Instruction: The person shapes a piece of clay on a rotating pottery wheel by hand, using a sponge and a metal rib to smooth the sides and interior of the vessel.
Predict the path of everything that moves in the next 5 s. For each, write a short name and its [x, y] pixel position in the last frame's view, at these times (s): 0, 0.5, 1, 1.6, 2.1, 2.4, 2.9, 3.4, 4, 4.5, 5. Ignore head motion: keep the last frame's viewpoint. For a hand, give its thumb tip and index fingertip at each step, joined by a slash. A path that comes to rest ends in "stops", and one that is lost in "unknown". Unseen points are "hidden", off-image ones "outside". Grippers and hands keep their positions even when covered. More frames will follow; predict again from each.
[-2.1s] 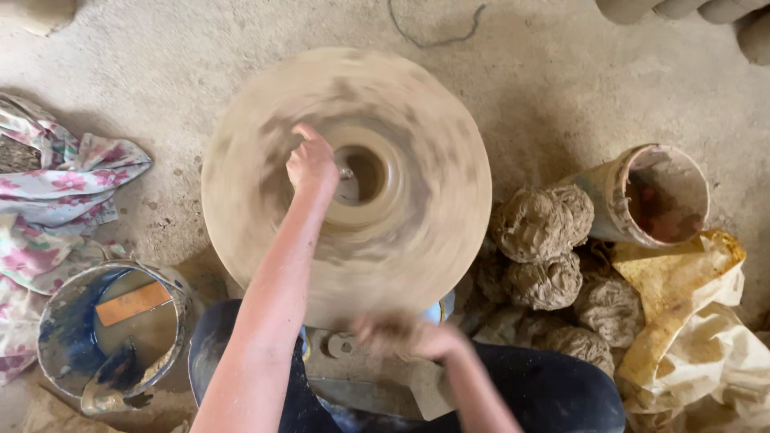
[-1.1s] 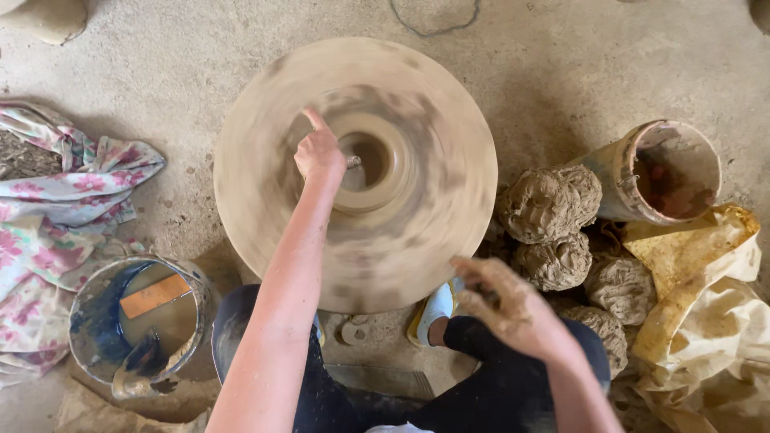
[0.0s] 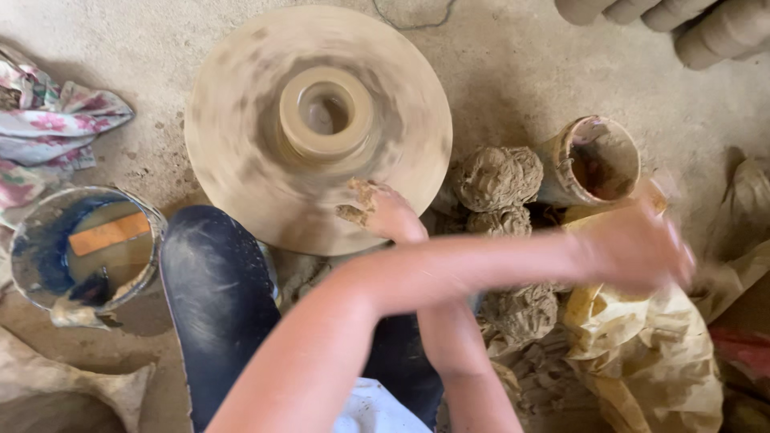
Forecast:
muddy blue cloth: [84, 300] [84, 300] [84, 300] [84, 300] [84, 300] [84, 300] [84, 300] [55, 272] [161, 249] hidden hidden
left hand: [655, 265]/[662, 277] [649, 316]/[693, 305] [141, 203]/[139, 211] [179, 222]/[175, 226] [170, 248]/[158, 233] [151, 258]/[136, 250] [186, 307]/[182, 300] [30, 283]/[7, 273] [182, 252]/[185, 246] [186, 236]/[189, 231] [181, 241]/[182, 246]
right hand: [343, 214]/[356, 183] [349, 208]/[365, 181] [417, 193]/[425, 170] [422, 178]/[430, 155] [409, 169]/[418, 149] [404, 172]/[409, 148] [415, 173]/[420, 148] [421, 178]/[434, 156] [431, 174]/[441, 153] [429, 172]/[436, 149] [285, 153]/[272, 130]

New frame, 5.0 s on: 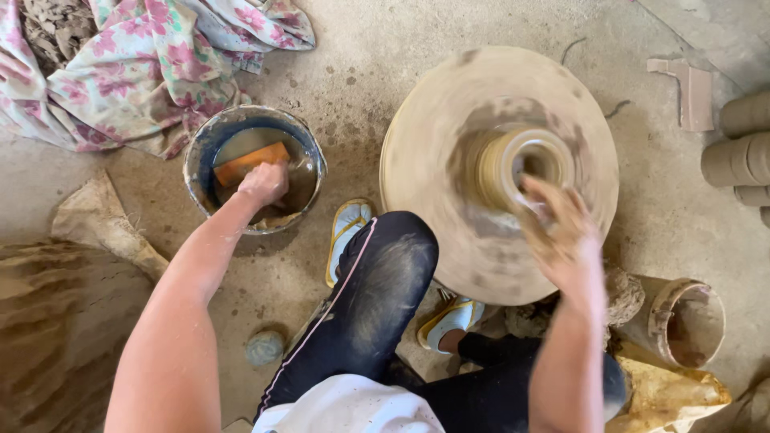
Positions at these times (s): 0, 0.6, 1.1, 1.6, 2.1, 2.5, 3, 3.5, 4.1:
round pottery wheel: [499, 176] [499, 176] [499, 176] [499, 176] [499, 176] [499, 176] [499, 176] [499, 176] [470, 165]
muddy blue cloth: hidden [255, 156] [264, 153] [268, 162] [318, 133] [351, 115] [583, 165] [483, 159] [489, 148]
left hand: [284, 175]/[280, 179] [249, 175]/[240, 181] [283, 193]/[288, 177] [290, 189]/[290, 182] [281, 185]/[285, 167] [333, 122]/[350, 108] [600, 104]/[600, 90] [475, 158]/[515, 138] [486, 156]/[487, 107]
right hand: [515, 208]/[521, 184] [246, 173]/[244, 143] [243, 155]/[232, 144] [266, 170]/[251, 163] [277, 143]/[271, 128] [343, 85]/[360, 63] [636, 249]/[645, 237] [609, 260]/[615, 253] [571, 222]/[548, 233]

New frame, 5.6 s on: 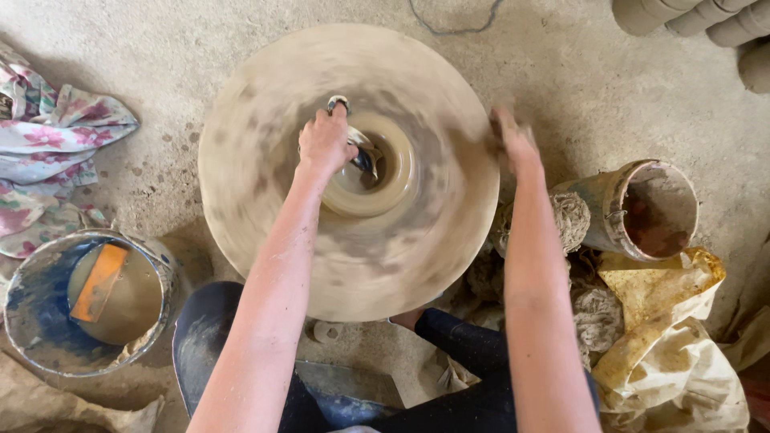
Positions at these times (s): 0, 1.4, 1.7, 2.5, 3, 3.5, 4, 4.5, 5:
left hand: [352, 152]/[340, 109] [351, 151]/[336, 116] [354, 147]/[338, 112] [352, 147]/[338, 113] [347, 144]/[331, 113] [338, 139]/[331, 119] [341, 130]/[335, 113] stops
right hand: [517, 89]/[499, 109] [487, 110]/[505, 99] [412, 296]/[415, 296] [345, 357]/[326, 336] [460, 244]/[451, 244] [505, 115]/[521, 124] [347, 337]/[347, 320] [348, 347]/[343, 332] [341, 351]/[337, 336]

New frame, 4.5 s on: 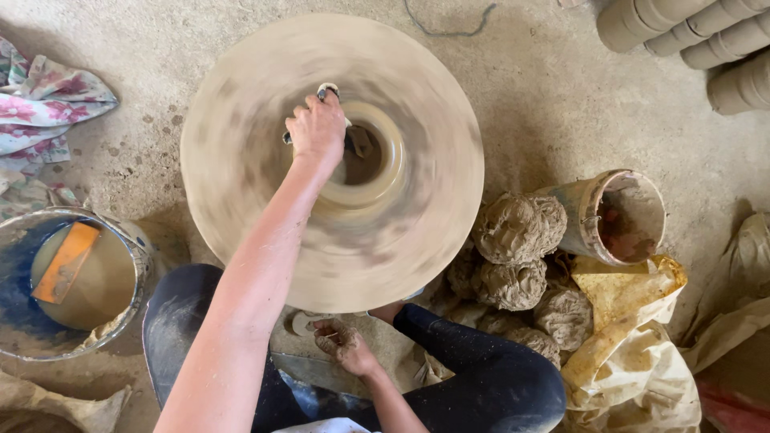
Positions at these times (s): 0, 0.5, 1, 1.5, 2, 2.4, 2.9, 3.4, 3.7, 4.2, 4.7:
muddy blue cloth: [349, 130] [348, 131] [342, 125] [346, 121] [342, 115] [337, 106] [336, 100] [328, 93] stops
right hand: [322, 341]/[317, 326] [315, 344]/[311, 330] [491, 123]/[476, 117] [337, 332]/[336, 312] [447, 202]/[452, 211] [433, 246]/[404, 231] [359, 307]/[356, 295] [504, 148]/[481, 156] [325, 327]/[317, 314] [504, 167]/[494, 179] [451, 183]/[445, 188]

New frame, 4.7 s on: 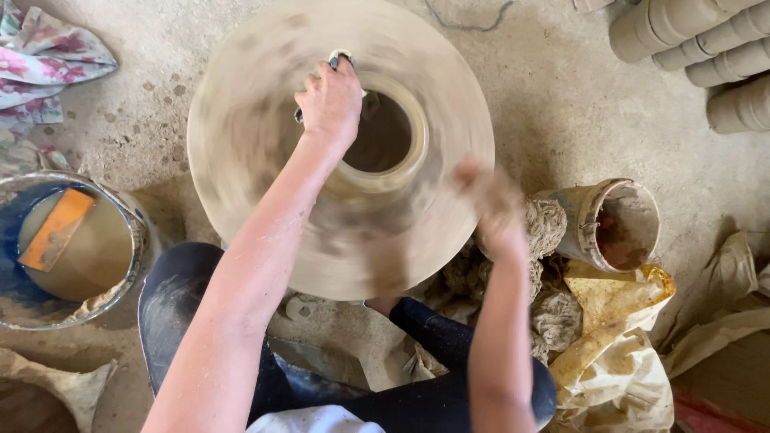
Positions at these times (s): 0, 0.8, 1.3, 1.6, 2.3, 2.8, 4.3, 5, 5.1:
round pottery wheel: [340, 147] [339, 146] [338, 145] [338, 146] [336, 142] [334, 142] [351, 142] [353, 134] [352, 136]
clay vessel: [368, 136] [369, 133] [369, 131] [370, 130] [369, 126] [367, 127] [378, 123] [371, 117] [371, 114]
muddy blue cloth: [344, 72] [348, 71] [350, 75] [349, 74] [353, 71] [354, 73] [390, 118] [411, 132] [403, 138]
left hand: [342, 92]/[338, 69] [341, 88]/[337, 66] [342, 103]/[335, 65] [338, 97]/[334, 62] [337, 94]/[330, 56] [337, 99]/[330, 57] [344, 86]/[320, 75] [335, 86]/[311, 76] [336, 83]/[312, 76]
right hand: [466, 176]/[456, 181] [315, 339]/[310, 315] [314, 343]/[308, 318] [312, 346]/[309, 321] [309, 347]/[302, 324] [307, 347]/[301, 326] [325, 349]/[303, 324] [327, 342]/[303, 319] [320, 340]/[303, 316]

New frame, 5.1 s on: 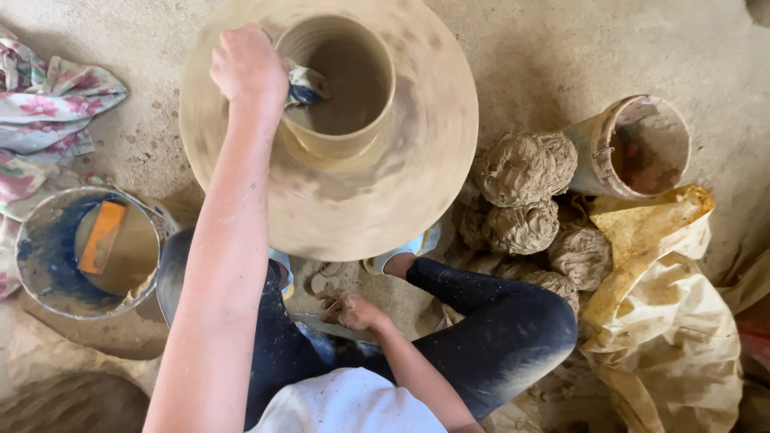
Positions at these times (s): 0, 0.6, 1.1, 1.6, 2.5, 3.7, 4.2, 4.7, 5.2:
round pottery wheel: [328, 117] [331, 119] [331, 119] [326, 124] [324, 117] [300, 135] [300, 135] [317, 125] [289, 125]
clay vessel: [332, 89] [348, 81] [348, 81] [347, 95] [340, 87] [316, 103] stops
muddy blue cloth: [301, 84] [33, 256] [64, 298] [64, 298] [64, 298] [64, 298] [64, 298] [64, 298] hidden
orange rectangular rib: [101, 237] [101, 237] [101, 237] [101, 237] [101, 237] [101, 237] [129, 224] [80, 259] [136, 286]
left hand: [284, 64]/[260, 62] [24, 221]/outside [177, 154]/[166, 147] [295, 160]/[293, 125] [293, 159]/[298, 132] [331, 187]/[317, 173] [140, 235]/[122, 233] [89, 265]/[78, 253] [148, 299]/[130, 288]
right hand: [337, 316]/[318, 295] [335, 314]/[330, 291] [482, 107]/[492, 99] [438, 184]/[443, 186] [318, 296]/[320, 270] [338, 313]/[338, 290] [507, 101]/[518, 90] [480, 145]/[476, 157] [338, 300]/[336, 283]

